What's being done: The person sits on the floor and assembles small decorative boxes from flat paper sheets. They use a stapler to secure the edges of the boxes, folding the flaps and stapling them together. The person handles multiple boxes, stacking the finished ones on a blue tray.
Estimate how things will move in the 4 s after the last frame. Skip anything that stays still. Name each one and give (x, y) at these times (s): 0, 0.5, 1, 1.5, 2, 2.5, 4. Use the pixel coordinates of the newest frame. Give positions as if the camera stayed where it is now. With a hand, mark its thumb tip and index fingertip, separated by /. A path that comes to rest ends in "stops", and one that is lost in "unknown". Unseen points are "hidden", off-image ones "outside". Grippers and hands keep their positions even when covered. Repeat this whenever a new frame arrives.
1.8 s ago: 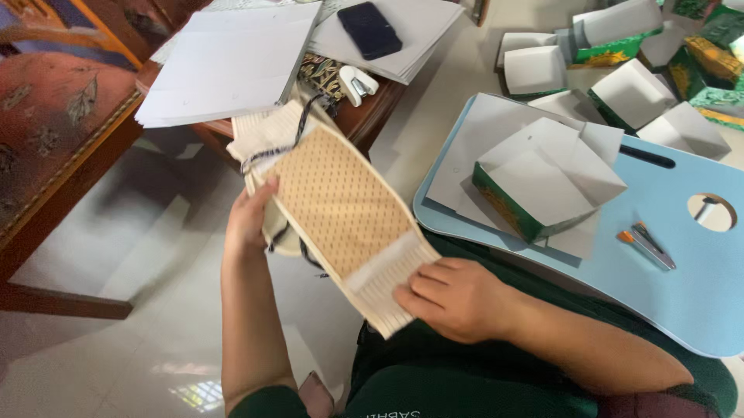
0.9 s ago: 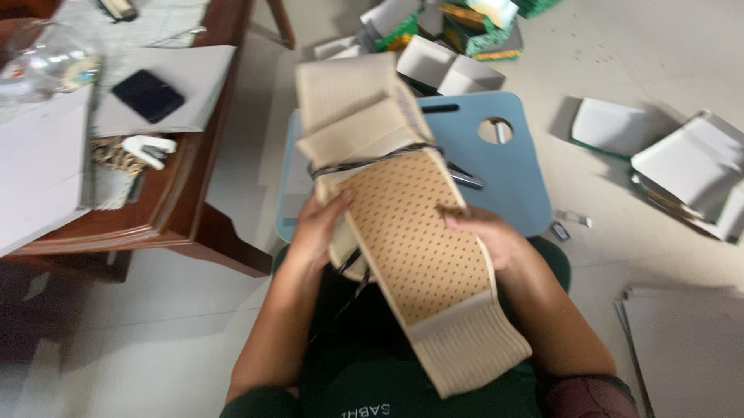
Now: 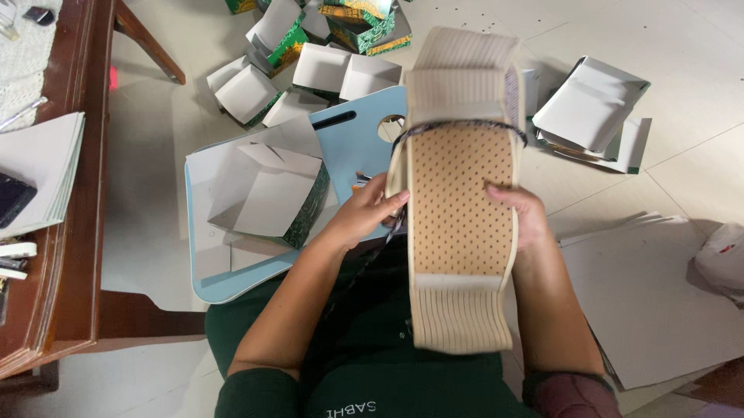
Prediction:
beige dotted support belt: (460, 195) (534, 156) (454, 192) (480, 124) (548, 85) hidden hidden
green and gold paper box: (270, 194) (270, 194) (270, 194) (270, 194) (270, 194) (270, 194) (341, 216)
left hand: (405, 192)/(404, 177) (456, 187)/(458, 168) (434, 168)/(485, 165) (413, 131)/(416, 124) (407, 110)/(417, 113) (320, 130)/(335, 140) (254, 337)/(250, 326)
right hand: (491, 191)/(468, 183) (562, 156)/(545, 134) (490, 183)/(465, 175) (512, 108)/(489, 107) (594, 66)/(590, 55) outside (333, 176)/(328, 149)

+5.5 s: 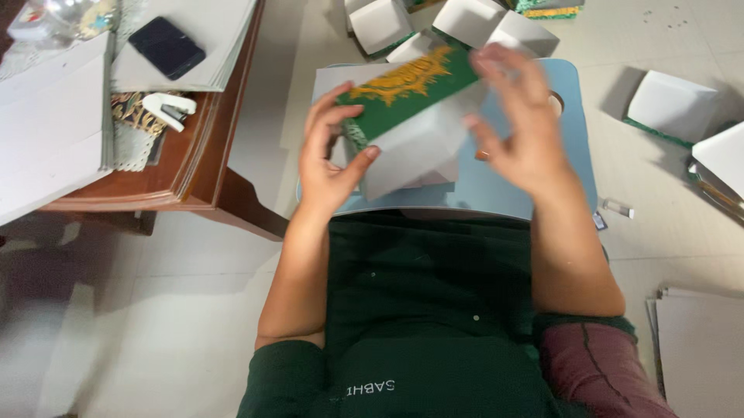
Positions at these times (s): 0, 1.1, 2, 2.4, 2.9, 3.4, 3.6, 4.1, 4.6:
green and gold paper box: (413, 116) (415, 124) (451, 117) (453, 118) (438, 101) (192, 186) (117, 282) (111, 320) (113, 330)
small orange-tipped stapler: (484, 154) (423, 177) (422, 169) (410, 177) (396, 178) (138, 368) outside outside outside
left hand: (377, 148)/(358, 111) (393, 177)/(378, 141) (399, 184)/(371, 163) (389, 175)/(409, 162) (374, 173)/(387, 170) (92, 409)/(93, 381) outside outside outside/(48, 417)
right hand: (484, 111)/(483, 70) (432, 168)/(408, 183) (423, 167)/(417, 179) (415, 182)/(410, 183) (391, 186)/(387, 189) (137, 386)/(132, 386) outside outside outside

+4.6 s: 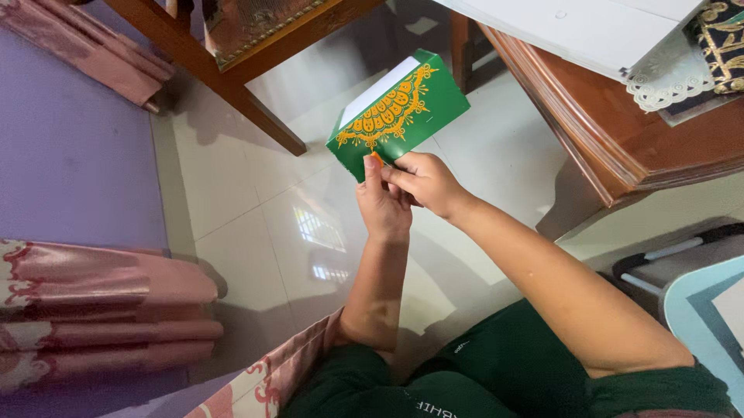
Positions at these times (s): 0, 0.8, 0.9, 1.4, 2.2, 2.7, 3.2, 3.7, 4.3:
green and gold paper box: (395, 113) (369, 131) (382, 140) (418, 149) (411, 166) (454, 218) (576, 303) outside hidden
small orange-tipped stapler: (379, 161) (399, 185) (388, 178) (488, 139) (499, 151) (564, 205) outside outside hidden
left hand: (365, 160)/(386, 163) (319, 159)/(343, 135) (331, 164)/(360, 143) (329, 162)/(318, 142) (347, 157)/(363, 142) (389, 196)/(402, 155) (461, 242)/(495, 200) (634, 282)/(643, 266) (590, 275)/(604, 262)
right hand: (384, 168)/(392, 186) (403, 201)/(395, 168) (405, 185)/(391, 149) (468, 155)/(477, 138) (475, 159)/(494, 129) (551, 213)/(554, 185) (722, 312)/(741, 301) outside outside

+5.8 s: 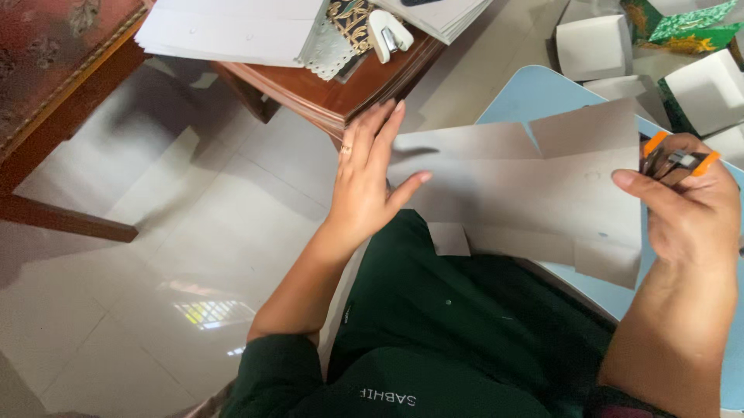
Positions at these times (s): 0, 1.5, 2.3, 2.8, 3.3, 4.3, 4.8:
green and gold paper box blank: (523, 192) (333, 210) (220, 225) (185, 226) (141, 203) (113, 175) (115, 170)
small orange-tipped stapler: (674, 160) (388, 236) (288, 253) (275, 250) (211, 211) (168, 175) (167, 170)
left hand: (426, 174)/(399, 111) (339, 218)/(363, 204) (233, 232)/(249, 213) (213, 222)/(219, 204) (164, 201)/(156, 185) (144, 170)/(155, 155) (139, 172)/(159, 161)
right hand: (626, 185)/(654, 171) (401, 202)/(404, 206) (290, 222)/(257, 212) (276, 220)/(241, 207) (212, 229)/(226, 230) (165, 187)/(186, 194) (168, 185)/(197, 201)

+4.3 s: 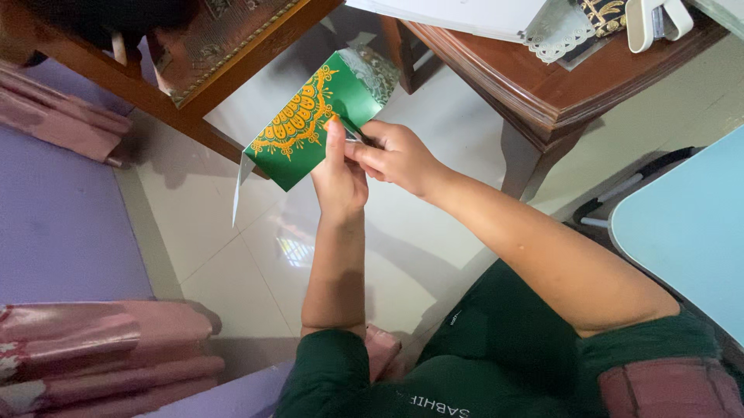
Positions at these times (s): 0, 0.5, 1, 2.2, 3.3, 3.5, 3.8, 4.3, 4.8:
green and gold paper box blank: (312, 122) (315, 117) (331, 130) (397, 134) (344, 115) (348, 114) (346, 108) (349, 105) (352, 115)
small orange-tipped stapler: (349, 131) (350, 127) (377, 160) (443, 157) (354, 162) (351, 164) (355, 161) (359, 155) (347, 175)
left hand: (330, 121)/(338, 107) (323, 122)/(341, 115) (334, 127)/(348, 119) (336, 128)/(348, 103) (333, 166)/(313, 154) (337, 171)/(319, 157) (334, 174)/(320, 156) (325, 205)/(312, 187) (332, 181)/(357, 162)
right hand: (347, 144)/(359, 155) (351, 143)/(368, 165) (408, 156)/(393, 123) (463, 147)/(451, 117) (348, 153)/(349, 183) (347, 156)/(351, 185) (349, 153)/(352, 181) (354, 148)/(359, 174) (353, 180)/(353, 191)

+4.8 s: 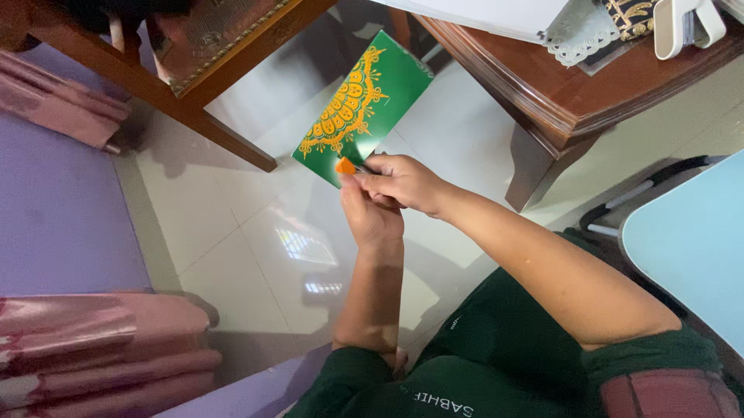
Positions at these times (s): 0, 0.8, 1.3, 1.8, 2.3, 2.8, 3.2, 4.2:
green and gold paper box blank: (360, 110) (367, 142) (384, 166) (357, 162) (355, 199) (394, 229) (367, 144) (352, 122)
small orange-tipped stapler: (353, 172) (385, 205) (440, 113) (458, 115) (399, 176) (387, 202) (404, 171) (398, 150)
left hand: (338, 178)/(364, 159) (301, 165)/(323, 141) (355, 192)/(358, 179) (294, 188)/(287, 155) (299, 213)/(302, 170) (348, 210)/(368, 165) (353, 205)/(374, 206) (357, 135)/(359, 117)
right hand: (360, 178)/(359, 189) (382, 219)/(381, 195) (436, 136)/(441, 107) (434, 141)/(447, 114) (418, 159)/(381, 123) (397, 183)/(388, 175) (418, 151)/(407, 135) (391, 166)/(398, 175)

